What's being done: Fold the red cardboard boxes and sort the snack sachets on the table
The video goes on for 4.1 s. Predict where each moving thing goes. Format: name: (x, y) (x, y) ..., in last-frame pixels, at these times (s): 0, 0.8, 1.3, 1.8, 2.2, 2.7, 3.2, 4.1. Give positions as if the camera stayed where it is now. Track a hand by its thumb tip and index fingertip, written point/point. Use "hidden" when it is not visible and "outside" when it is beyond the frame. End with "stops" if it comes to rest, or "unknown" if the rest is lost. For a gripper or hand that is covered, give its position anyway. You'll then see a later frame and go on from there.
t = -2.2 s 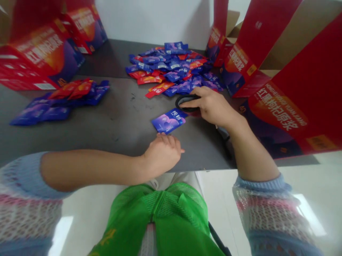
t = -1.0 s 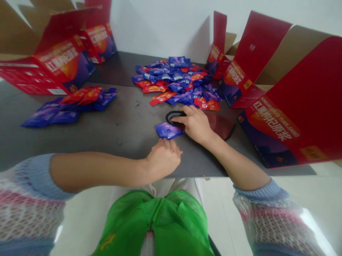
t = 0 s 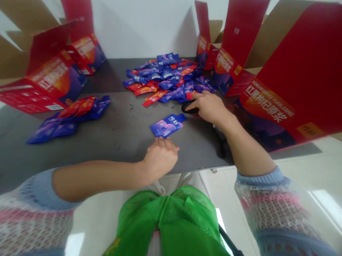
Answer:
brown cloth with black trim: (214, 125) (224, 112) (196, 115) (196, 126) (194, 117) (222, 114) (196, 118) (191, 120)
blue snack sachet: (167, 126) (167, 126) (161, 133) (166, 126) (155, 128) (167, 126) hidden hidden
left hand: (174, 147)/(167, 141) (174, 147)/(167, 141) (175, 147)/(167, 148) (175, 147)/(167, 145) (176, 147)/(167, 147) (175, 147)/(167, 142) (175, 147)/(166, 148) (176, 148)/(167, 147)
right hand: (193, 109)/(184, 111) (188, 109)/(182, 109) (163, 129)/(153, 133) (195, 123)/(181, 126) (168, 128)/(153, 129) (190, 112)/(184, 110) (165, 131)/(153, 133) (161, 132)/(147, 128)

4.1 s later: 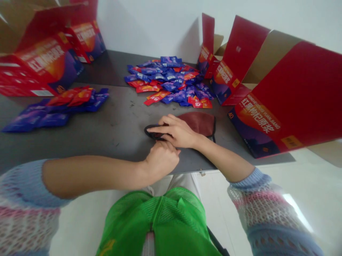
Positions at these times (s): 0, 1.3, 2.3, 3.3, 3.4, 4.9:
brown cloth with black trim: (194, 123) (203, 120) (201, 115) (198, 114) (194, 114) (213, 114)
blue snack sachet: hidden (164, 132) (166, 129) (158, 127) (155, 129) (86, 90)
left hand: (176, 149)/(167, 148) (176, 148)/(167, 146) (176, 148)/(167, 147) (161, 115)/(161, 119) (162, 117)/(162, 119) (90, 93)/(88, 99)
right hand: (164, 132)/(150, 127) (169, 126)/(162, 129) (171, 123)/(165, 123) (176, 118)/(159, 109) (169, 123)/(156, 114) (186, 115)/(178, 114)

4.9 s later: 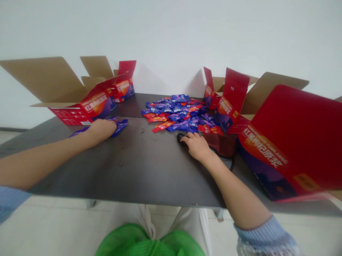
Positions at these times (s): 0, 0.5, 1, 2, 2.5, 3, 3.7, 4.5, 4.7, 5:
brown cloth with black trim: (214, 142) (212, 143) (216, 146) (220, 147) (210, 146) (194, 139) (198, 138) (213, 138) (215, 141) (193, 141)
blue snack sachet: (111, 122) (104, 124) stops
red snack sachet: (163, 126) (163, 126) (159, 128) (171, 146) (169, 148) (166, 145) (162, 151) (171, 147) (170, 148) (159, 153)
left hand: (113, 124)/(111, 128) (159, 124)/(156, 123) (159, 130)/(161, 131) (168, 145)/(174, 147) (166, 147)/(172, 146) (168, 144)/(171, 146) (167, 147)/(174, 145) (166, 147)/(173, 147) stops
right hand: (187, 142)/(181, 141) (185, 147)/(183, 136) (188, 136)/(189, 126) (190, 138)/(186, 135) (181, 140)/(178, 138) (180, 154)/(164, 156) (178, 145)/(168, 136) (188, 136)/(186, 141) (189, 133)/(180, 132) (173, 146)/(162, 148)

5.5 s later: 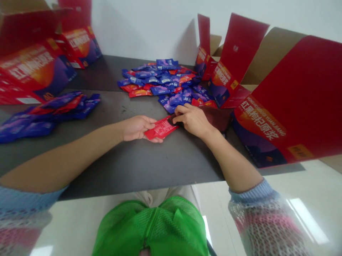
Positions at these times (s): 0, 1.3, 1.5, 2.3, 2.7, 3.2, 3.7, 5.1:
brown cloth with black trim: (212, 119) (215, 120) (196, 114) (199, 121) (211, 121) (192, 118) (201, 120) (215, 128)
red snack sachet: (161, 129) (165, 130) (166, 128) (159, 138) (165, 133) (156, 138) (160, 134) (164, 132)
left hand: (159, 130)/(166, 128) (159, 139)/(165, 135) (160, 140)/(164, 135) (157, 140)/(165, 135) (157, 136)/(167, 134) (157, 136)/(166, 130) (158, 132)/(166, 130) (162, 133)/(166, 132)
right hand: (180, 118)/(174, 124) (181, 111)/(170, 111) (201, 97)/(185, 92) (171, 126)/(160, 126) (180, 116)/(172, 116) (168, 132)/(153, 131) (178, 140)/(165, 145) (179, 118)/(184, 111)

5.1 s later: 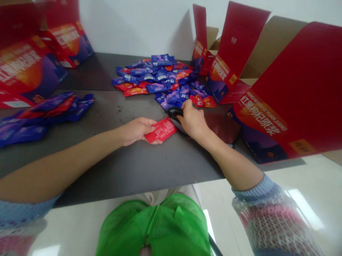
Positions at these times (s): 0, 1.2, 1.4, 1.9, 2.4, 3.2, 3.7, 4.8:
brown cloth with black trim: (214, 125) (208, 129) (216, 129) (203, 125) (210, 124) (198, 117) (214, 115) (218, 113)
red snack sachet: (161, 131) (158, 131) (162, 129) (158, 133) (161, 130) (156, 133) (160, 131) (160, 115)
left hand: (159, 132)/(164, 131) (157, 130)/(164, 129) (157, 130)/(164, 129) (158, 132)/(163, 130) (159, 131)/(165, 130) (159, 131)/(165, 128) (157, 130)/(164, 128) (160, 129)/(158, 122)
right hand: (177, 116)/(182, 108) (169, 126)/(159, 129) (179, 120)/(175, 121) (171, 117)/(158, 116) (173, 117)/(171, 119) (167, 128)/(159, 132) (179, 118)/(167, 120) (192, 113)/(181, 105)

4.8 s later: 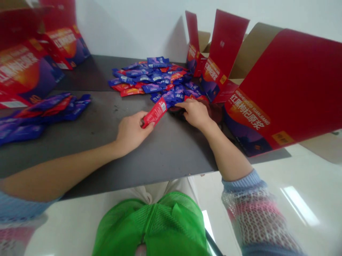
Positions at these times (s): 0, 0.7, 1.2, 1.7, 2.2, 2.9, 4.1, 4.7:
brown cloth with black trim: (209, 111) (174, 109) (177, 104) (179, 103) (171, 115) (182, 112) (174, 116) (193, 109)
red snack sachet: (155, 114) (163, 129) (159, 126) (157, 134) (154, 135) (155, 142) (157, 146) (158, 135)
left hand: (155, 126)/(153, 120) (150, 123)/(154, 122) (142, 125)/(154, 121) (154, 131)/(155, 137) (147, 150)/(148, 140) (158, 169)/(159, 153) (153, 158)/(153, 163) (152, 156)/(151, 160)
right hand: (186, 111)/(176, 105) (180, 108)/(169, 94) (187, 100)/(176, 90) (188, 100)/(177, 89) (177, 108)/(163, 102) (160, 131)/(151, 128) (151, 140)/(146, 142) (176, 127)/(174, 133)

